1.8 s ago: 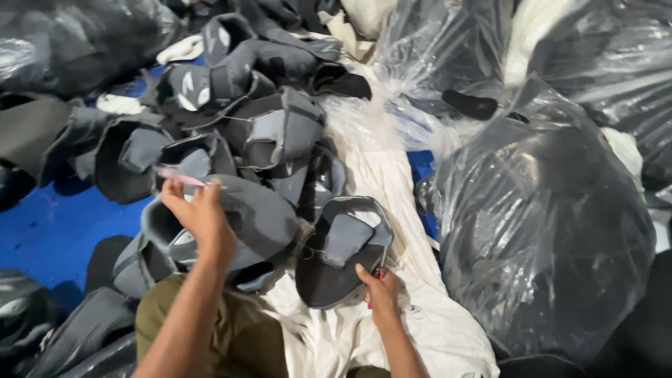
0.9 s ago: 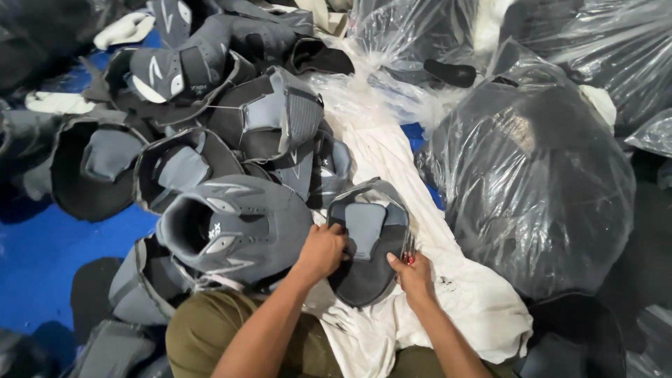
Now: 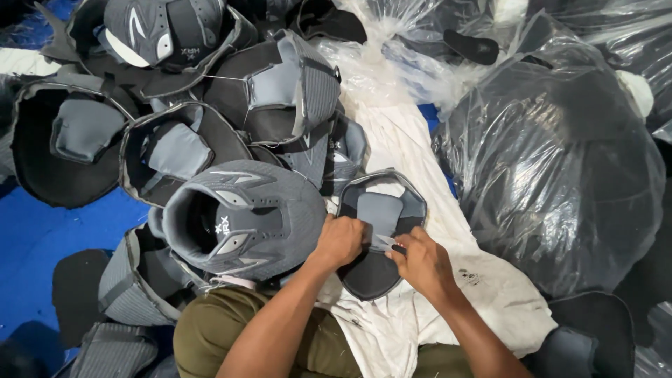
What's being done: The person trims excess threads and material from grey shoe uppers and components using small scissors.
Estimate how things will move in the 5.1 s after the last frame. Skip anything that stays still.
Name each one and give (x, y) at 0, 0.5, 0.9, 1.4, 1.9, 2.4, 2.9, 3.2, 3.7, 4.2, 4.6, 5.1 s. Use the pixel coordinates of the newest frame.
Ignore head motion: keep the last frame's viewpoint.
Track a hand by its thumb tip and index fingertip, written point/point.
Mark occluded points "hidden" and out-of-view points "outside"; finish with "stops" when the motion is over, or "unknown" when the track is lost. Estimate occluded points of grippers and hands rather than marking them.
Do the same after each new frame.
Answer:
grey shoe upper with black lining: (380, 233) (376, 235) (377, 235) (375, 236) (378, 240) (451, 243) (496, 234) (458, 233) (410, 232) (407, 241) (419, 243) (430, 243)
small red-handled scissors: (393, 244) (385, 248) (388, 252) (377, 251) (419, 246) (509, 264) (558, 273) (518, 264) (495, 264) (432, 230) (410, 233) (414, 229)
left hand: (358, 239)/(358, 236) (360, 238)/(362, 236) (358, 236)/(358, 235) (359, 235)/(361, 235) (342, 191)/(341, 198) (331, 188)/(329, 191) (330, 209)/(332, 189) (378, 234)/(380, 211) (374, 209)/(375, 199) (376, 214)/(382, 212) (381, 217)/(392, 217) (389, 227)/(403, 221)
right hand: (389, 253)/(397, 241) (381, 256)/(391, 244) (383, 257)/(396, 247) (374, 256)/(385, 249) (404, 252)/(416, 254) (484, 259)/(493, 274) (530, 261)/(542, 272) (494, 256)/(500, 264) (468, 264)/(470, 259) (424, 241)/(425, 220) (398, 238)/(410, 237) (402, 234)/(416, 229)

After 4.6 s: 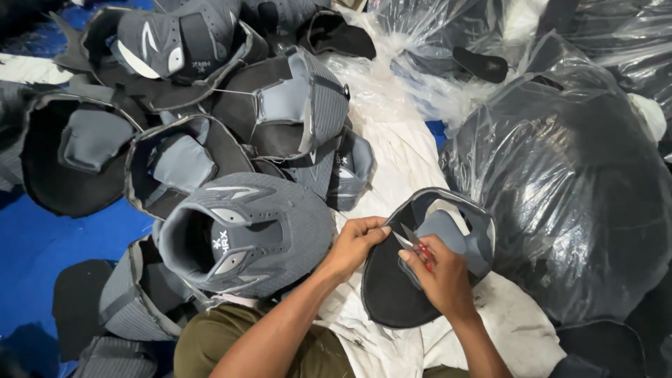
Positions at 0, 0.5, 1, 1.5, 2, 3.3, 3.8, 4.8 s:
grey shoe upper with black lining: (425, 257) (437, 258) (441, 257) (435, 245) (423, 237) (409, 243) (410, 234) (429, 249)
small red-handled scissors: (417, 247) (422, 243) (417, 241) (425, 238) (416, 234) (424, 239) (482, 247) (481, 264)
left hand: (387, 230)/(398, 231) (395, 241)/(409, 235) (395, 241)/(406, 233) (396, 238)/(409, 225) (388, 237)/(395, 220) (376, 232)/(385, 217) (371, 221)/(376, 210) (346, 199)/(334, 183)
right hand: (405, 252)/(416, 252) (409, 248)/(422, 243) (409, 244)/(418, 245) (413, 242)/(428, 247) (406, 239)/(425, 247) (408, 236)/(422, 242) (463, 238)/(469, 242) (459, 253)/(462, 247)

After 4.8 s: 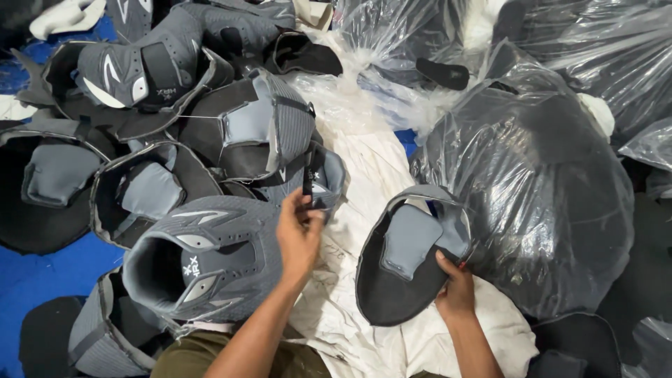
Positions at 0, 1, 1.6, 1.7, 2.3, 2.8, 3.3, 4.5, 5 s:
grey shoe upper with black lining: (411, 254) (385, 241) (372, 238) (353, 230) (348, 222) (362, 230) (361, 230) (362, 266) (359, 265)
small red-handled scissors: (462, 265) (461, 228) (470, 223) (500, 220) (445, 237) (452, 216) (463, 221) (398, 224) (386, 236)
left hand: (322, 212)/(310, 198) (353, 239)/(357, 224) (353, 236)/(347, 223) (342, 229)/(336, 216) (335, 223)/(329, 212) (347, 230)/(340, 215) (346, 229)/(339, 216) (360, 238)/(358, 227) (343, 218)/(341, 218)
right hand: (440, 256)/(443, 249) (431, 217)/(443, 212) (454, 205)/(450, 215) (478, 201)/(470, 214) (406, 235)/(417, 217) (431, 209)/(432, 211) (443, 217)/(442, 226) (376, 228)/(378, 233) (374, 237)/(386, 240)

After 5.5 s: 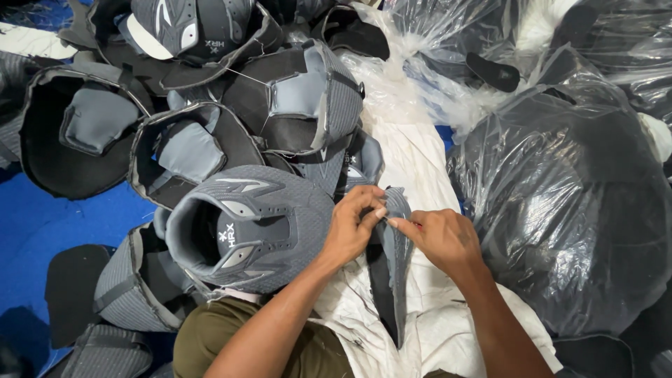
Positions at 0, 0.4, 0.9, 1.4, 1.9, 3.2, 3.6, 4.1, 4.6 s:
grey shoe upper with black lining: (391, 260) (390, 262) (386, 262) (396, 258) (394, 254) (395, 252) (395, 252) (395, 255) (383, 247)
small red-handled scissors: (407, 223) (408, 228) (427, 241) (446, 250) (431, 262) (410, 262) (407, 252) (402, 246) (415, 270)
left hand: (381, 211)/(380, 211) (383, 215)/(382, 214) (373, 203)/(372, 206) (370, 211)/(365, 197) (404, 236)/(397, 229) (388, 228)/(380, 231) (389, 240)/(389, 232) (388, 233)/(387, 229) (395, 228)/(380, 220)
right hand: (394, 225)/(414, 230) (395, 236)/(409, 233) (407, 238)/(412, 246) (419, 251)/(425, 250) (405, 264)/(405, 253) (400, 264)/(408, 266) (399, 253)/(410, 257) (398, 249)/(400, 251) (429, 253)/(405, 261)

